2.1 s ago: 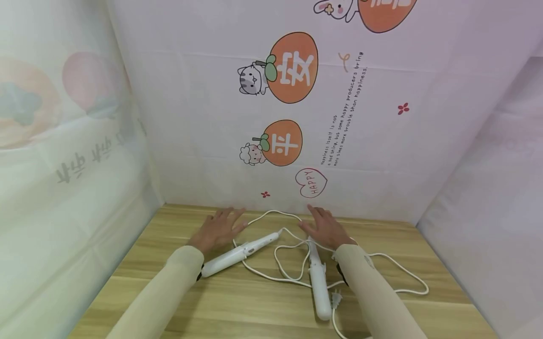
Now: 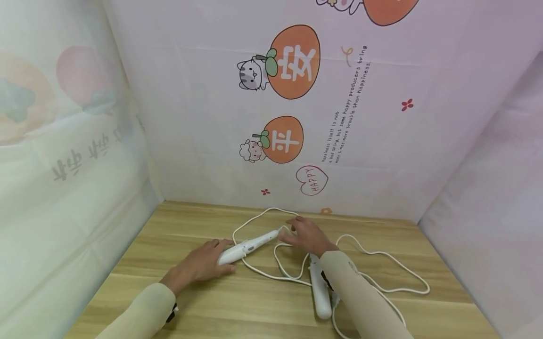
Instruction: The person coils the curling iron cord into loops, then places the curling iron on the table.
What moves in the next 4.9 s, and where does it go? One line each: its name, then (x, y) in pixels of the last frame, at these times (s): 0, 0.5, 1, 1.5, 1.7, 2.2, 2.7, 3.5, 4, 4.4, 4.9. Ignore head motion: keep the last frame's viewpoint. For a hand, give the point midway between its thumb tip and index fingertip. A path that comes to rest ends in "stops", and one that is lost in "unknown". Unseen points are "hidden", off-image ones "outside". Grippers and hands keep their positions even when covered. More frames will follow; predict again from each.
white curling iron with cord: (240, 250) (240, 249) (238, 247) (234, 248) (233, 248) (231, 254) (219, 238) (222, 276) (223, 261) (223, 253) (222, 274)
left hand: (240, 255) (236, 255) (233, 251) (229, 252) (227, 251) (221, 258) (209, 248) (212, 277) (211, 266) (211, 260) (212, 277)
right hand: (288, 230) (289, 233) (289, 232) (289, 233) (289, 231) (287, 234) (290, 230) (278, 252) (282, 256) (275, 265) (278, 263)

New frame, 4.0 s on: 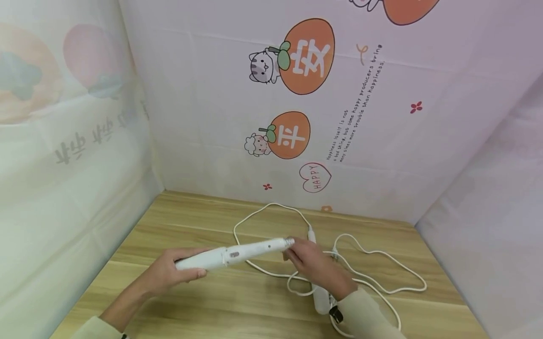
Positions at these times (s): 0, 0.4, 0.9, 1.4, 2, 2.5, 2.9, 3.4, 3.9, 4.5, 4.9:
white curling iron with cord: (227, 256) (228, 248) (228, 269) (227, 267) (226, 246) (222, 241) (227, 251) (236, 261) (239, 265) (235, 265) (236, 250)
left hand: (214, 260) (216, 254) (216, 272) (213, 269) (211, 251) (208, 248) (213, 256) (223, 266) (224, 273) (218, 269) (219, 256)
right hand: (286, 253) (280, 262) (283, 259) (280, 254) (277, 253) (282, 258) (288, 256) (290, 255) (293, 254) (290, 245) (291, 258)

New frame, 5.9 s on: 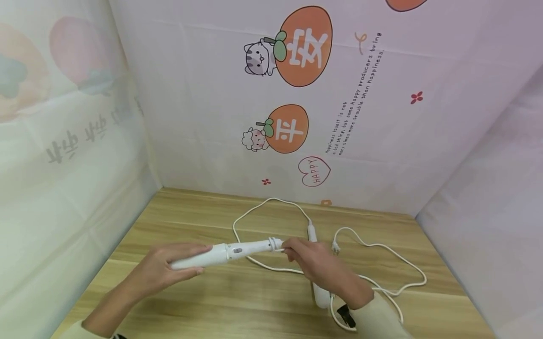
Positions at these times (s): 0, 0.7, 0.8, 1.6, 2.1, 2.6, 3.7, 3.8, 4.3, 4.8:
white curling iron with cord: (227, 252) (228, 276) (229, 277) (233, 253) (225, 241) (227, 256) (230, 276) (231, 272) (236, 264) (231, 250)
left hand: (212, 260) (210, 278) (210, 277) (216, 260) (209, 251) (212, 265) (212, 276) (213, 273) (219, 267) (214, 257)
right hand: (289, 252) (285, 257) (285, 257) (281, 263) (283, 263) (286, 259) (281, 267) (282, 267) (284, 261) (277, 262)

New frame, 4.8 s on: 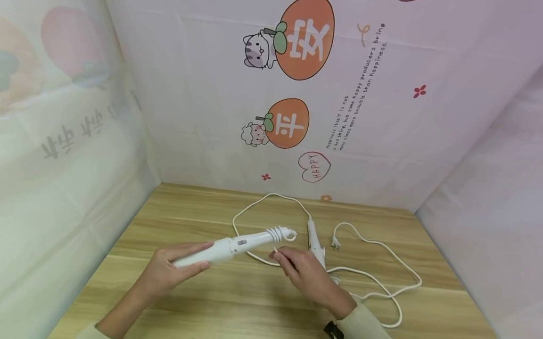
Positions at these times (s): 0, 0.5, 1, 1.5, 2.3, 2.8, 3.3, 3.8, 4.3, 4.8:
white curling iron with cord: (231, 247) (221, 245) (227, 268) (228, 283) (229, 251) (226, 247) (222, 247) (225, 274) (222, 278) (226, 261)
left hand: (214, 254) (206, 254) (210, 273) (209, 282) (210, 257) (209, 257) (206, 257) (207, 279) (200, 276) (205, 265)

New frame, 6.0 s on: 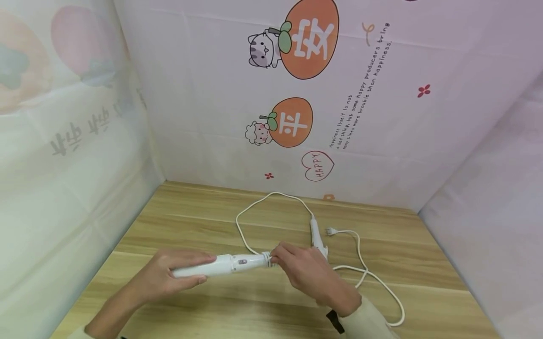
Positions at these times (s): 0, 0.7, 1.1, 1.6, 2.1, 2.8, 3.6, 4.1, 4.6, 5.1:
white curling iron with cord: (232, 264) (232, 278) (234, 262) (235, 248) (228, 240) (236, 277) (237, 267) (235, 250) (231, 244) (235, 267)
left hand: (214, 271) (212, 276) (214, 263) (218, 257) (213, 251) (220, 279) (217, 266) (218, 258) (214, 253) (219, 273)

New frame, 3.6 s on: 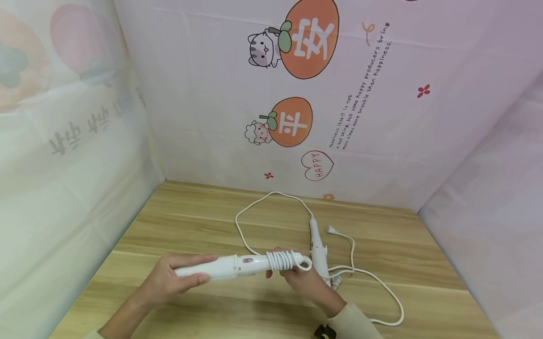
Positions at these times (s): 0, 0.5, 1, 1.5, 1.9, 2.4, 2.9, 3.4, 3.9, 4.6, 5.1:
white curling iron with cord: (237, 266) (235, 249) (231, 244) (235, 267) (236, 291) (240, 273) (233, 244) (229, 240) (238, 267) (236, 284) (240, 256)
left hand: (216, 266) (218, 257) (214, 253) (219, 273) (216, 288) (219, 273) (214, 253) (214, 251) (223, 272) (215, 282) (220, 262)
right hand: (273, 264) (271, 259) (276, 265) (276, 267) (273, 276) (272, 266) (270, 260) (273, 264) (278, 256) (270, 268) (274, 261)

